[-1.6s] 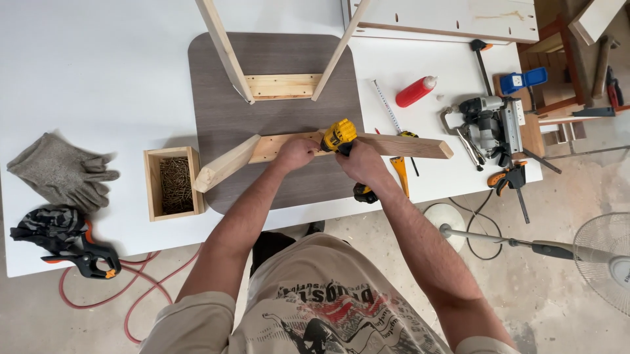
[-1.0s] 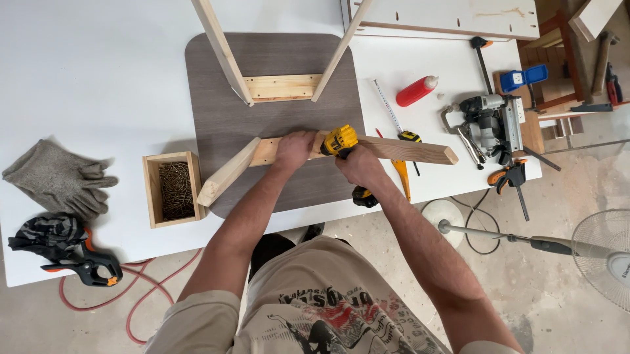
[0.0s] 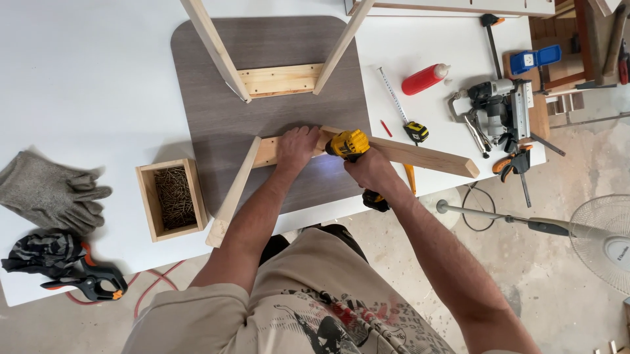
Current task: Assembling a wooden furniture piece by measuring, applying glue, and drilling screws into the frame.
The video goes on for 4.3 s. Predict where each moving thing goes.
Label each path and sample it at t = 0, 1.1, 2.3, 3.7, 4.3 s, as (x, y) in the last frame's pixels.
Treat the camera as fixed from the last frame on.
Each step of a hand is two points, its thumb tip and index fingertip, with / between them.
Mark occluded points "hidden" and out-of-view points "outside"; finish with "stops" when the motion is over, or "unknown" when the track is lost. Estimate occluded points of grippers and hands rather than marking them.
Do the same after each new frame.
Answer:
yellow and black cordless drill: (348, 145) (356, 174) (370, 207) (357, 210) (312, 179)
small screw: hidden hidden hidden (289, 197) (271, 168)
left hand: (316, 133)/(312, 137) (317, 134)/(313, 132) (282, 185)/(281, 178) (287, 194)/(287, 196) (266, 165)/(272, 173)
right hand: (344, 163)/(353, 173) (350, 189)/(363, 193) (360, 222)/(364, 216) (347, 225)/(354, 221) (313, 193)/(329, 197)

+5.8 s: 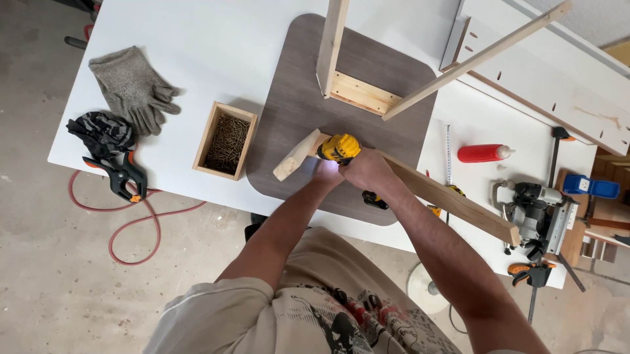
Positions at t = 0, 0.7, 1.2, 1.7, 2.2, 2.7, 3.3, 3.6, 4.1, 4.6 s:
yellow and black cordless drill: (340, 148) (340, 148) (369, 190) (401, 258) (419, 264) (414, 258) (423, 244) (407, 201) (406, 157) (402, 154)
small screw: hidden hidden hidden hidden (360, 207) (358, 214) (361, 202) (364, 174) hidden hidden
left hand: (348, 161)/(345, 160) (348, 159)/(351, 148) (354, 158)/(360, 143) (336, 198)/(338, 195) (356, 205)/(359, 201) (358, 210)/(357, 207) (359, 204)/(363, 199) (366, 176)/(371, 171) (359, 160)/(370, 153) (358, 161)/(366, 154)
right hand: (343, 170)/(350, 171) (343, 168)/(348, 164) (356, 200)/(363, 199) (385, 263)/(389, 269) (401, 262)/(403, 275) (400, 264)/(402, 265) (406, 255)/(409, 268) (397, 218)/(402, 230) (394, 174)/(399, 184) (392, 172)/(394, 182)

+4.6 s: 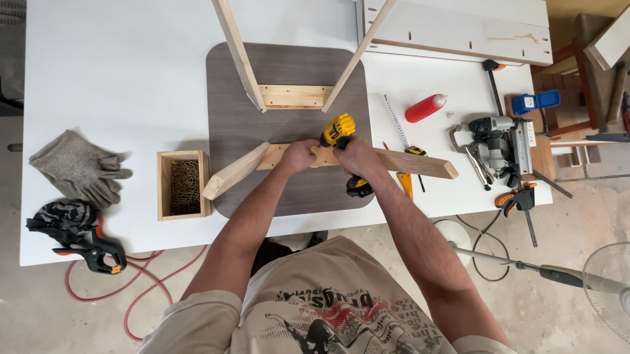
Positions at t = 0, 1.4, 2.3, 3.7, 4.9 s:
yellow and black cordless drill: (338, 131) (337, 130) (366, 215) (378, 205) (296, 131)
left hand: (313, 154)/(319, 145) (312, 147)/(312, 139) (297, 182)/(296, 179) (309, 208)/(309, 202) (289, 160)/(281, 143)
right hand: (335, 151)/(342, 159) (332, 148)/(341, 160) (355, 225)/(359, 225) (370, 223)/(383, 232) (300, 147)/(315, 153)

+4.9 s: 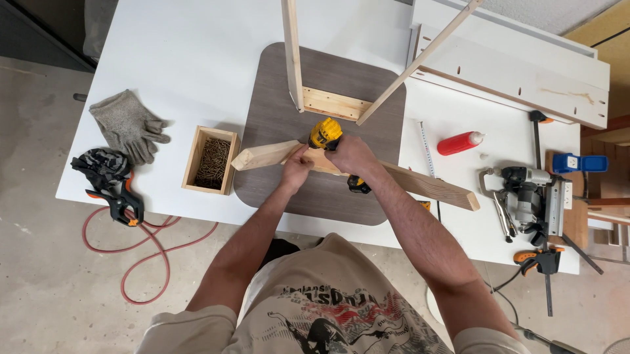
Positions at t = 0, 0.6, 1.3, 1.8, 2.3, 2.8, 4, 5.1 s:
yellow and black cordless drill: (326, 135) (323, 130) (324, 131) (324, 130) (325, 133) (353, 164) (372, 166) (376, 167)
left hand: (312, 163)/(309, 146) (322, 172)/(316, 159) (332, 183)/(318, 162) (331, 183)/(318, 162) (331, 185)/(318, 164) (327, 186)/(317, 164) (335, 179)/(344, 176) (340, 179)/(347, 174)
right hand: (326, 151)/(338, 160) (320, 155)/(333, 165) (322, 150)/(335, 160) (323, 149)/(334, 158) (324, 153)/(334, 160) (348, 177)/(354, 188) (361, 176)/(368, 190) (369, 176)/(378, 190)

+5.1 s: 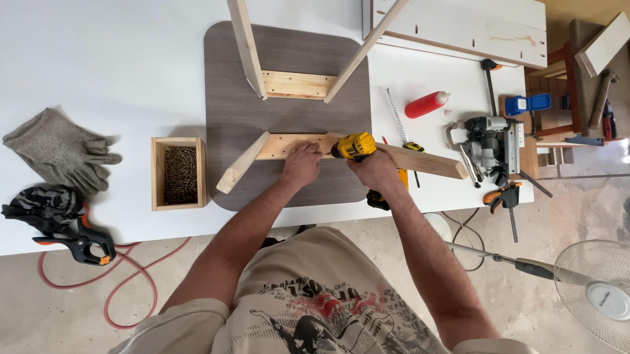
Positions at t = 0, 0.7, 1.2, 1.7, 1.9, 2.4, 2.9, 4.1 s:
yellow and black cordless drill: (354, 148) (383, 196) (384, 197) (356, 217) (338, 222) (339, 217) (349, 222) (374, 219)
small screw: hidden (320, 159) (329, 164) (277, 201) (260, 204) hidden hidden hidden
left hand: (316, 163)/(322, 156) (314, 171)/(316, 162) (328, 169)/(331, 161) (280, 202)/(282, 199) (250, 200)/(254, 198) (176, 186)/(183, 181) (185, 181)/(186, 181) (304, 183)/(299, 182)
right hand: (349, 158)/(360, 170) (359, 201)/(355, 212) (364, 205)/(355, 216) (336, 225)/(342, 227) (325, 231)/(330, 232) (322, 230)/(330, 217) (329, 230)/(338, 223) (358, 222)/(360, 219)

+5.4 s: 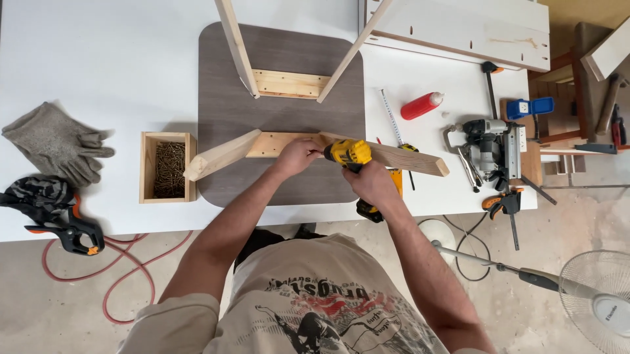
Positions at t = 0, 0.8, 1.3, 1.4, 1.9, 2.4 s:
yellow and black cordless drill: (348, 153) (342, 142) (346, 143) (349, 141) (348, 149) (343, 177)
left hand: (321, 152)/(324, 150) (336, 130)/(341, 130) (363, 135)/(362, 138) (363, 134)/(362, 136) (362, 134)/(362, 136) (308, 152)/(311, 148)
right hand: (345, 172)/(358, 181) (332, 163)/(341, 172) (334, 157)/(341, 167) (335, 157)/(342, 166) (336, 160)/(341, 168) (336, 191)/(346, 195)

